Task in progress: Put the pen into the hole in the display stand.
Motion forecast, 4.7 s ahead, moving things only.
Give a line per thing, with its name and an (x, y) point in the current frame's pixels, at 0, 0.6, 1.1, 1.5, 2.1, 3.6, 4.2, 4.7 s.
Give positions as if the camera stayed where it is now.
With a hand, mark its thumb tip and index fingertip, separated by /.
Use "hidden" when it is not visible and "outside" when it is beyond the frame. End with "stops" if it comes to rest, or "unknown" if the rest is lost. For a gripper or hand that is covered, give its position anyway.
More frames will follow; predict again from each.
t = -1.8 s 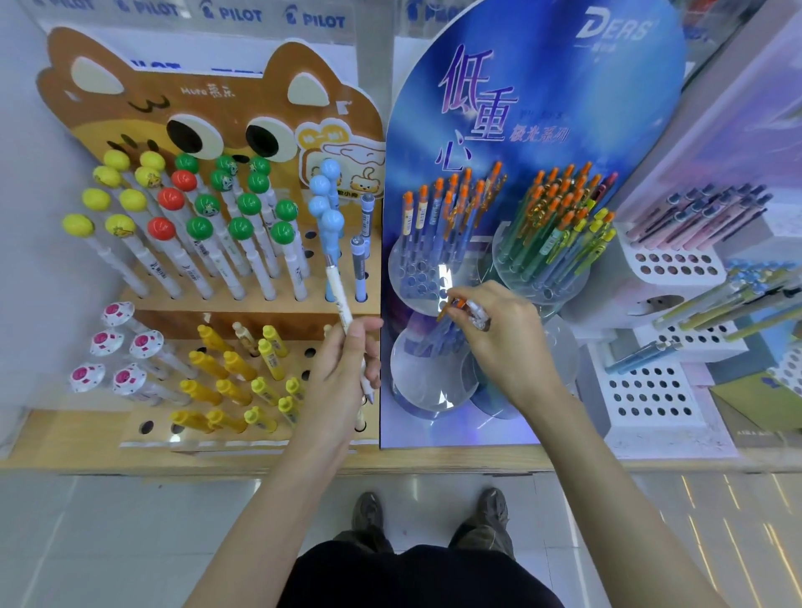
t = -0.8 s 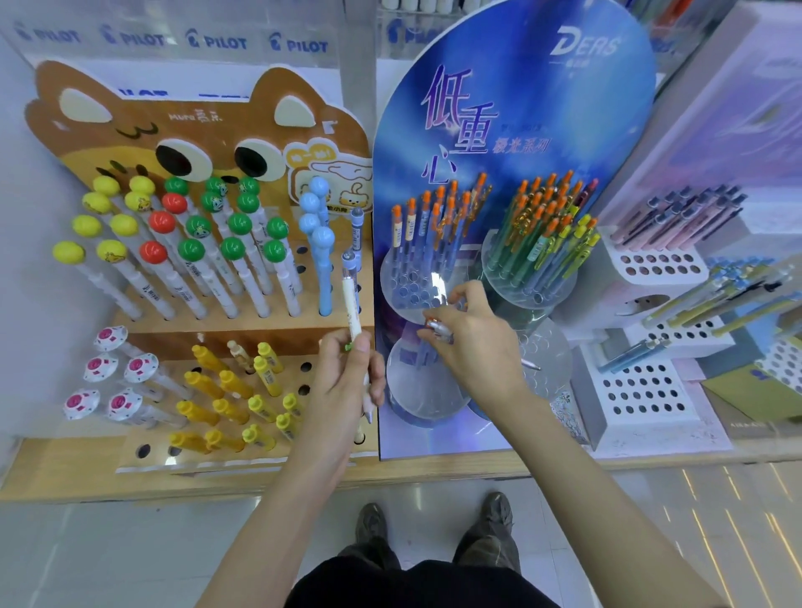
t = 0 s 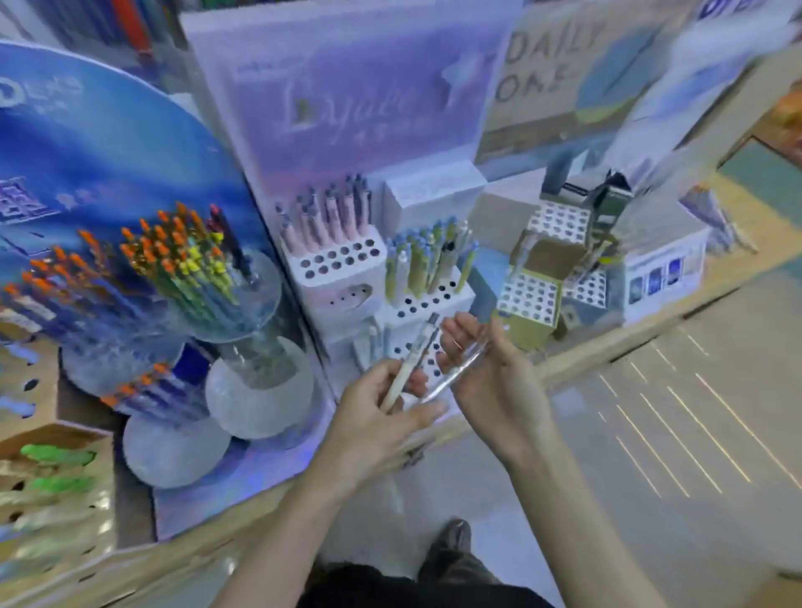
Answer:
white pen: (409, 365) (574, 282) (562, 224) (550, 263) (519, 288) (588, 169) (558, 192) (546, 196)
clear silver pen: (454, 372) (636, 277) (623, 221) (605, 227) (537, 246) (527, 250) (520, 253) (519, 254)
left hand: (446, 406)/(430, 387) (591, 303)/(591, 298) (562, 225)/(569, 225) (540, 267)/(552, 259) (506, 288)/(518, 282) (525, 246)/(515, 250) (522, 250)/(508, 247) (525, 253)/(513, 252)
right hand: (487, 313)/(450, 319) (633, 267)/(618, 269) (629, 209)/(629, 202) (600, 221)/(607, 216) (530, 256)/(529, 249) (580, 142)/(603, 132) (543, 181)/(541, 172) (539, 192)/(545, 191)

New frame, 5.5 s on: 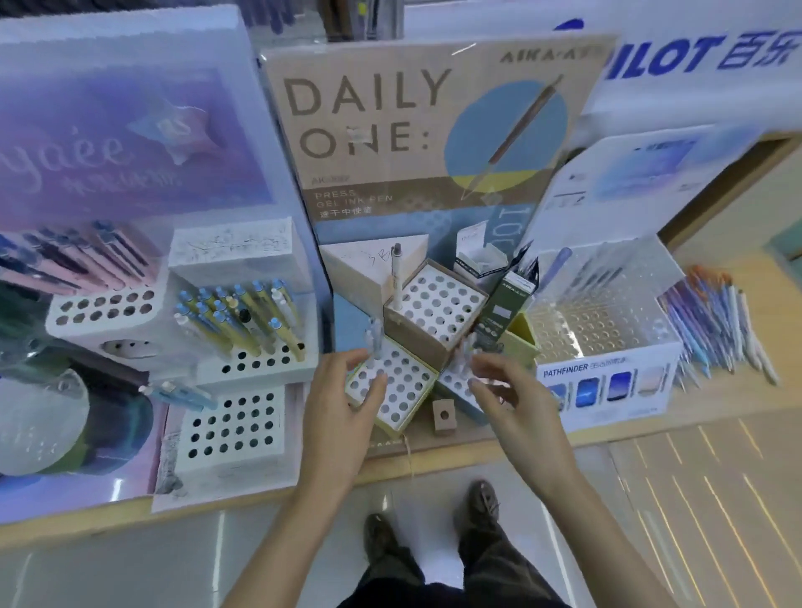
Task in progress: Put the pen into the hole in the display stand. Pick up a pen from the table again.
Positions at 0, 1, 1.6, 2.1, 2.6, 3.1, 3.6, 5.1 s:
bunch of assorted pens: hidden hidden hidden hidden (737, 324) (776, 319) outside (774, 300)
left hand: (382, 375)/(374, 354) (697, 469)/(711, 465) (720, 307)/(690, 284) (693, 297)/(631, 294) (692, 298)/(630, 295) (716, 291)/(667, 276) (764, 304)/(752, 299) outside/(770, 315)
right hand: (469, 381)/(467, 360) outside/(793, 403) (790, 334)/(792, 329) (708, 297)/(722, 296) (714, 294)/(709, 296) (744, 294)/(745, 296) (778, 292)/(788, 299) (773, 251)/(789, 261)

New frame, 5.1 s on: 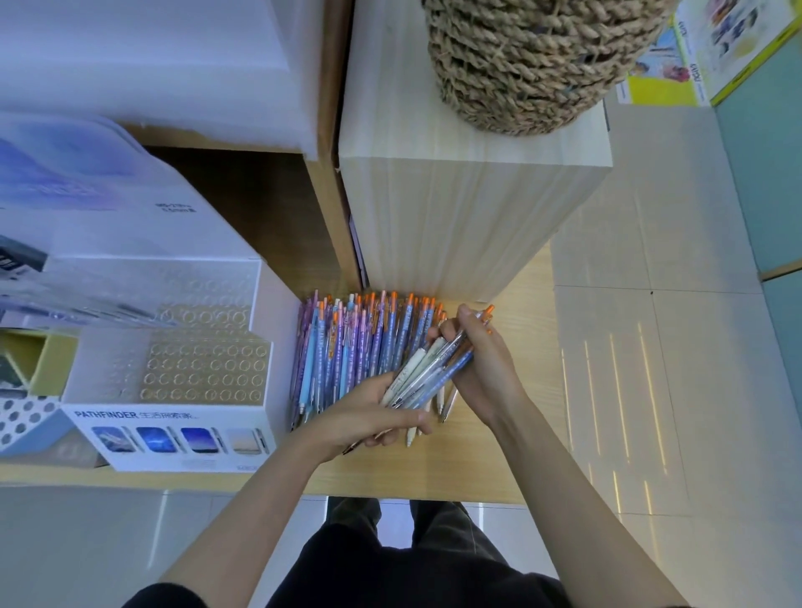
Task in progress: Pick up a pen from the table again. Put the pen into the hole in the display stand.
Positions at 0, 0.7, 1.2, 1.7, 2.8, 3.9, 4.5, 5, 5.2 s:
bunch of assorted pens: (420, 376) (390, 387) (375, 402) (340, 407) (323, 411) (18, 580) outside outside outside
white pen: hidden hidden hidden hidden (454, 367) (94, 465) outside outside outside
clear silver pen: (450, 401) (450, 401) (450, 401) (455, 384) (475, 382) outside hidden outside outside
blue pen with orange top: hidden hidden (403, 326) hidden (486, 365) (149, 494) outside outside outside
left hand: (432, 418)/(430, 389) (418, 400)/(413, 398) (405, 411)/(401, 407) (374, 402)/(369, 411) (348, 395)/(341, 412) (87, 537)/(74, 547) outside outside outside
right hand: (457, 307)/(454, 328) (438, 307)/(424, 304) (414, 318)/(402, 304) (466, 357)/(470, 374) (461, 337)/(468, 362) (56, 490)/(62, 494) outside outside outside

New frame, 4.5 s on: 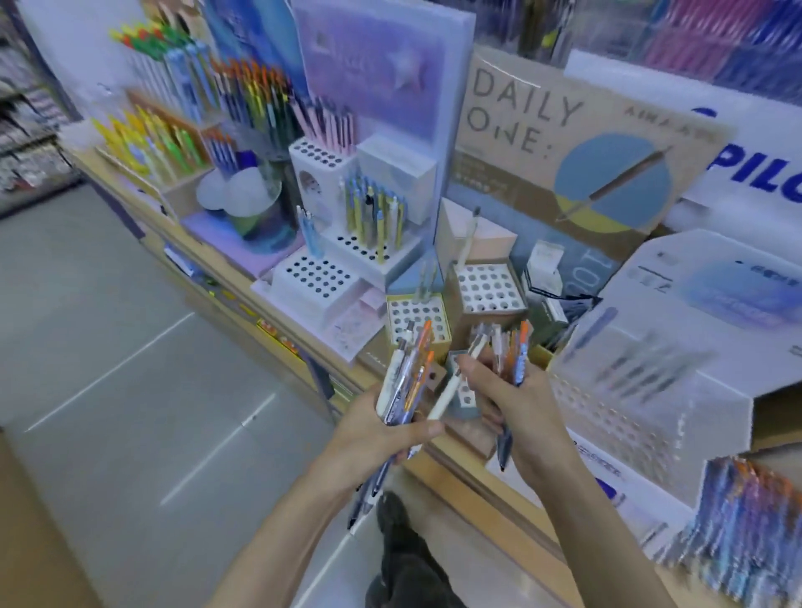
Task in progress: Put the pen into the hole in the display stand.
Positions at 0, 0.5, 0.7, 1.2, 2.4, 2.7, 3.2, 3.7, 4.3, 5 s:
bunch of assorted pens: (392, 414) (373, 284) (375, 269) (386, 232) (385, 233) (357, 237) (331, 245) (325, 235) (322, 229) (271, 211)
white pen: (451, 389) (425, 274) (455, 256) (497, 237) (476, 239) stops
clear silver pen: (497, 364) (458, 243) (483, 240) (525, 221) (453, 235) (419, 269) (421, 282) (422, 283) (417, 277) (417, 277)
blue pen with orange top: (515, 391) (473, 276) (502, 269) (551, 238) (473, 254) (458, 273) (416, 297) (415, 297) (402, 253) (314, 224)
left hand: (440, 425)/(414, 418) (407, 298)/(392, 291) (412, 272)/(407, 263) (415, 236)/(405, 236) (412, 233)/(409, 230) (386, 234)/(384, 231) (360, 242)/(356, 240) (354, 229)/(353, 233) (342, 208)/(356, 228) (295, 203)/(301, 214)
right hand: (464, 363)/(484, 384) (437, 254)/(454, 276) (471, 247)/(472, 259) (511, 215)/(516, 243) (475, 228)/(461, 228) (438, 256)/(430, 272) (411, 291)/(413, 290) (411, 293)/(417, 291) (398, 242)/(389, 250) (309, 193)/(305, 206)

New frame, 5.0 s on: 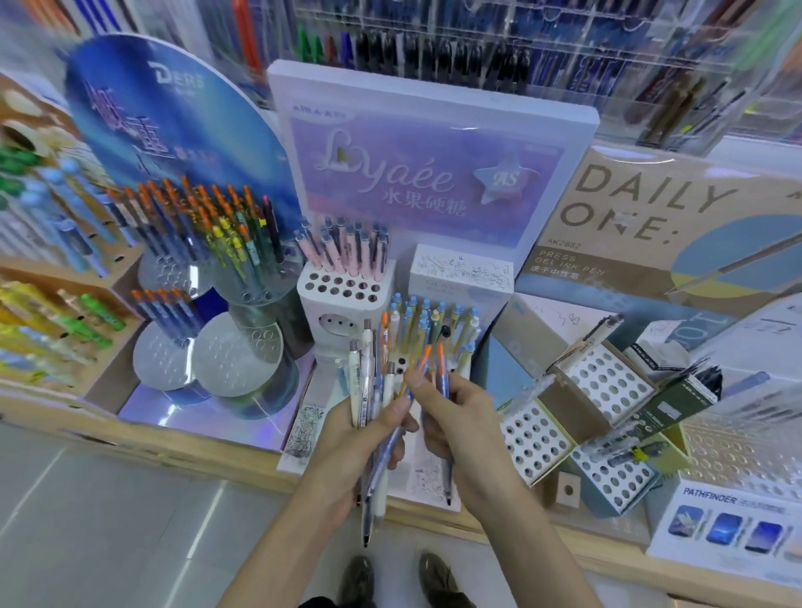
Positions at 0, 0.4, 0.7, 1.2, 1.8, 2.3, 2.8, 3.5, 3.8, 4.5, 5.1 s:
bunch of assorted pens: (373, 424) (275, 431) (204, 427) (20, 374) (11, 315) outside outside outside outside outside outside
blue pen with orange top: (445, 420) (348, 394) (307, 341) (169, 311) (115, 316) (89, 310) (114, 310) (87, 297) (85, 299) (86, 307) (113, 312)
blue pen with orange top: (396, 426) (279, 415) (226, 344) (75, 315) (36, 289) (10, 284) (40, 296) outside stops
left hand: (410, 403)/(413, 409) (309, 394)/(323, 388) (228, 388)/(241, 394) (55, 339)/(59, 357) (41, 288)/(40, 305) (24, 286)/(28, 301) (11, 291)/(21, 302) outside outside outside outside
right hand: (407, 373)/(415, 397) (323, 360)/(333, 386) (289, 316)/(279, 337) (168, 309)/(171, 318) (139, 314)/(124, 321) (106, 307)/(125, 310) (134, 309)/(138, 321) (123, 296)/(119, 300) (118, 296)/(116, 308) (115, 304)/(125, 310) (129, 308)/(150, 324)

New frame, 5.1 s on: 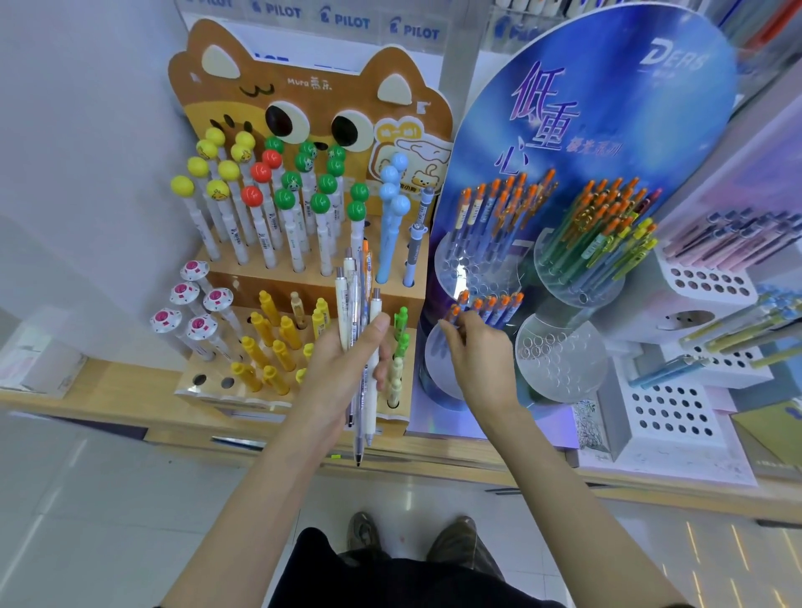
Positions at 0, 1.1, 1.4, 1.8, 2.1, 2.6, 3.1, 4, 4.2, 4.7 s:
bunch of assorted pens: (360, 356) (378, 359) (392, 383) (367, 384) (365, 377) (365, 370) (365, 370) (367, 378) (375, 376) (406, 374)
blue pen with orange top: hidden hidden (427, 316) (506, 310) (493, 337) (473, 339) (451, 348) (438, 340) (438, 340) hidden
left hand: (387, 312)/(386, 322) (414, 333)/(411, 325) (437, 368)/(439, 356) (398, 355)/(404, 359) (394, 350)/(398, 354) (394, 347)/(400, 343) (395, 344)/(401, 342) (397, 352)/(397, 346) (402, 336)/(406, 338) (439, 342)/(449, 340)
right hand: (443, 319)/(457, 333) (454, 299)/(440, 296) (432, 273)/(422, 300) (522, 267)/(528, 284) (494, 319)/(494, 322) (480, 320)/(478, 322) (433, 338)/(438, 339) (445, 343)/(452, 325) (447, 340)/(440, 336) (473, 317)/(459, 320)

